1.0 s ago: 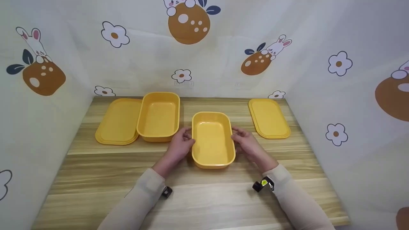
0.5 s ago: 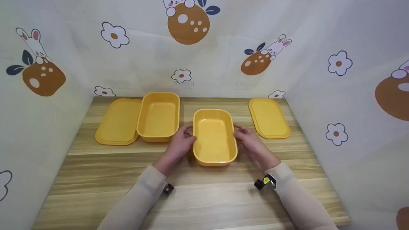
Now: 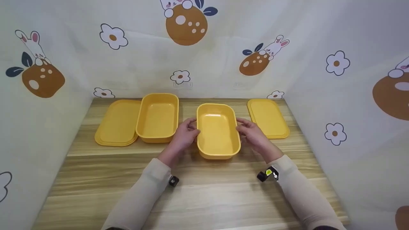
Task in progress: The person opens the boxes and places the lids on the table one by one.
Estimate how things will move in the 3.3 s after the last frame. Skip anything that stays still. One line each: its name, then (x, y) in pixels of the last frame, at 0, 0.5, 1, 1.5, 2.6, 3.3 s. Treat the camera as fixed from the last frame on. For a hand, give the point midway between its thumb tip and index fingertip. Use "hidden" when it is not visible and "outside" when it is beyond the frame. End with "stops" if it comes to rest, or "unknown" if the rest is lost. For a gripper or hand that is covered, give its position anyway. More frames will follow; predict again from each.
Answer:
yellow plastic box: (218, 131) (225, 122) (228, 114) (232, 112) (237, 110) (238, 113)
left hand: (196, 127) (203, 118) (208, 111) (211, 108) (218, 108) (217, 111)
right hand: (231, 125) (237, 118) (242, 110) (246, 108) (251, 106) (251, 109)

